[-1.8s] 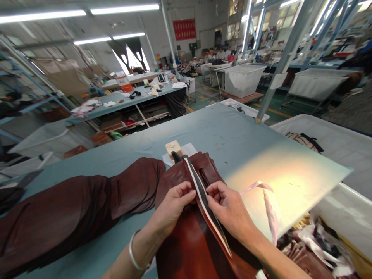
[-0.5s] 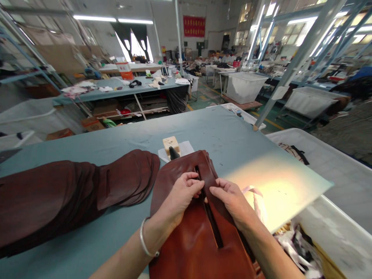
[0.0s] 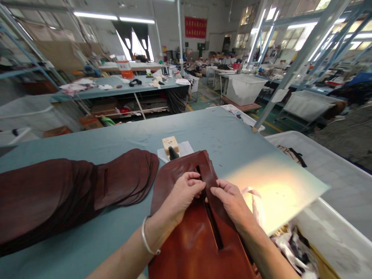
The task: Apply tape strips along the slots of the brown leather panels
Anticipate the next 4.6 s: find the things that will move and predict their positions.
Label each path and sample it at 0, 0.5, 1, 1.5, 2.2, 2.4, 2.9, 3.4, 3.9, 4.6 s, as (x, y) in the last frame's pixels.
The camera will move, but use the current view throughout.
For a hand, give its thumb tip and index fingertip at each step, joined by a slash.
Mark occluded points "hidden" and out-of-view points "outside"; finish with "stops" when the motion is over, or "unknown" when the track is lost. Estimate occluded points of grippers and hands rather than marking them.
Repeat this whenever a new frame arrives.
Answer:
left hand: (208, 183)/(200, 176) (208, 184)/(199, 177) (208, 184)/(199, 177) (207, 186)/(199, 177) (206, 187)/(199, 177) (207, 187)/(199, 178) (206, 188)/(199, 179) (207, 185)/(202, 179) (214, 187)/(208, 178) (215, 188)/(210, 179)
right hand: (210, 188)/(210, 191) (210, 190)/(210, 192) (210, 191)/(209, 193) (211, 191)/(215, 196) (210, 189)/(215, 194) (212, 192)/(216, 196) (210, 191)/(215, 197) (216, 182)/(220, 193) stops

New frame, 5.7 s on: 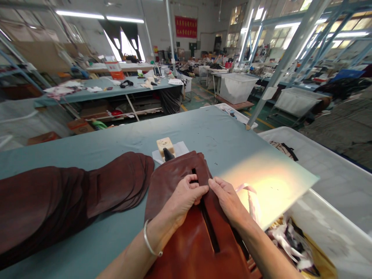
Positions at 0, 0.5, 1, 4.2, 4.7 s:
stack of large slotted brown leather panels: (189, 226) (193, 223) (191, 221) (219, 195) (219, 195)
bundle of small brown leather panels: (121, 181) (121, 181) (121, 181) (111, 193) (83, 217)
left hand: (212, 187)/(204, 179) (189, 179)/(190, 175) (159, 201)/(146, 190) (94, 189)/(104, 185) (62, 216)/(78, 204)
right hand: (210, 180)/(213, 191) (226, 174)/(223, 183) (217, 183)/(215, 178) (138, 178)/(154, 177) (122, 197)/(136, 195)

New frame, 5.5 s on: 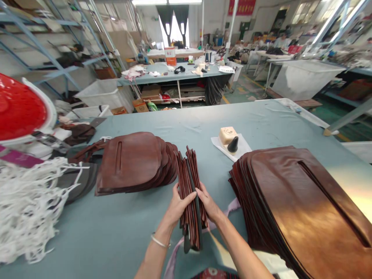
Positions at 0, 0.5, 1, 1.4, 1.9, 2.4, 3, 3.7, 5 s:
bundle of small brown leather panels: (191, 198) (186, 198) (182, 197) (176, 196) (189, 191) (192, 188) (191, 188) (191, 191) (189, 192)
small slotted brown leather panel: hidden hidden hidden hidden (153, 195) (77, 233) (68, 247) (62, 235) (62, 235)
small slotted brown leather panel: hidden hidden hidden hidden hidden hidden (90, 256) (105, 246) outside
left hand: (193, 191)/(181, 182) (188, 195)/(177, 182) (174, 194)/(164, 182) (162, 194)/(162, 196) (122, 213)/(130, 205) outside/(6, 259) (33, 252)/(41, 246) (83, 240)/(81, 243) outside
right hand: (198, 188)/(195, 179) (191, 193)/(193, 181) (190, 197)/(192, 181) (190, 196)/(191, 182) (194, 194)/(196, 183) (196, 192)/(200, 184) (194, 193)/(200, 185) (192, 194)/(198, 185) (194, 197)/(197, 187)

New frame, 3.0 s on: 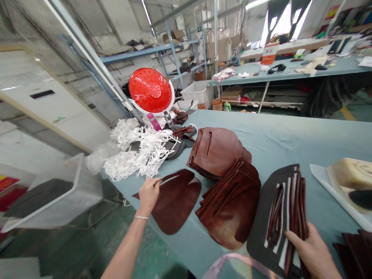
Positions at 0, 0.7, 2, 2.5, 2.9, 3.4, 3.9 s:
bundle of small brown leather panels: (280, 217) (279, 221) (278, 221) (302, 230) (291, 226) (261, 214) (262, 211)
small slotted brown leather panel: (166, 188) (162, 178) stops
small slotted brown leather panel: (177, 205) (179, 204) (167, 218) (253, 217) (240, 205) hidden hidden
left hand: (160, 181)/(161, 180) (171, 190)/(170, 191) (160, 210)/(165, 203) (235, 205)/(237, 201) (226, 198)/(227, 195) (219, 195)/(212, 189) (246, 218)/(245, 203)
right hand: (286, 226)/(294, 222) (285, 227)/(291, 220) (289, 233)/(292, 222) (295, 234)/(297, 222) (301, 238)/(302, 224) (287, 230)/(287, 215) (280, 225)/(281, 208)

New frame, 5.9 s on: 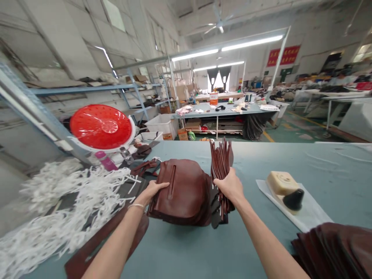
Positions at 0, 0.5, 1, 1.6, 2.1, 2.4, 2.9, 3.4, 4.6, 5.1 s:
bundle of small brown leather panels: (221, 180) (213, 191) (220, 196) (249, 251) (236, 251) (233, 250) (249, 257) outside outside outside
left hand: (171, 183)/(166, 184) (191, 181)/(179, 174) unknown
right hand: (218, 181)/(228, 171) (210, 190)/(217, 181) (222, 196)/(229, 188) (267, 256)/(275, 239) (245, 256)/(274, 232) (243, 252)/(264, 230) (264, 256)/(265, 230) outside/(289, 278) (258, 213)/(248, 227) (238, 205)/(226, 216)

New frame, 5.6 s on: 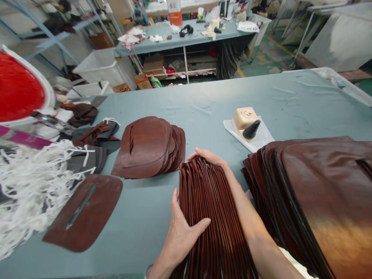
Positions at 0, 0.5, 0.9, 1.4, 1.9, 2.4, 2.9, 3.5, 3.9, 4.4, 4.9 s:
bundle of small brown leather panels: (210, 217) (206, 222) (204, 228) (204, 233) (205, 231) stops
left hand: (204, 216)/(176, 189) (199, 213)/(173, 188) (201, 215)/(180, 191) (199, 216)/(178, 193) (199, 216)/(178, 193) (200, 216)/(177, 193) (199, 217)/(177, 193) (207, 223)/(173, 194) (210, 228)/(177, 194) (211, 229)/(179, 194) (207, 229)/(178, 195)
right hand: (194, 147)/(191, 155) (233, 189)/(226, 195) (230, 218)/(225, 218) (235, 220)/(232, 204) (231, 221)/(226, 217) (224, 223)/(221, 214) (223, 225)/(220, 220) (228, 230)/(221, 218) (220, 230)/(222, 226) (218, 225)/(220, 223) (218, 220)/(215, 216)

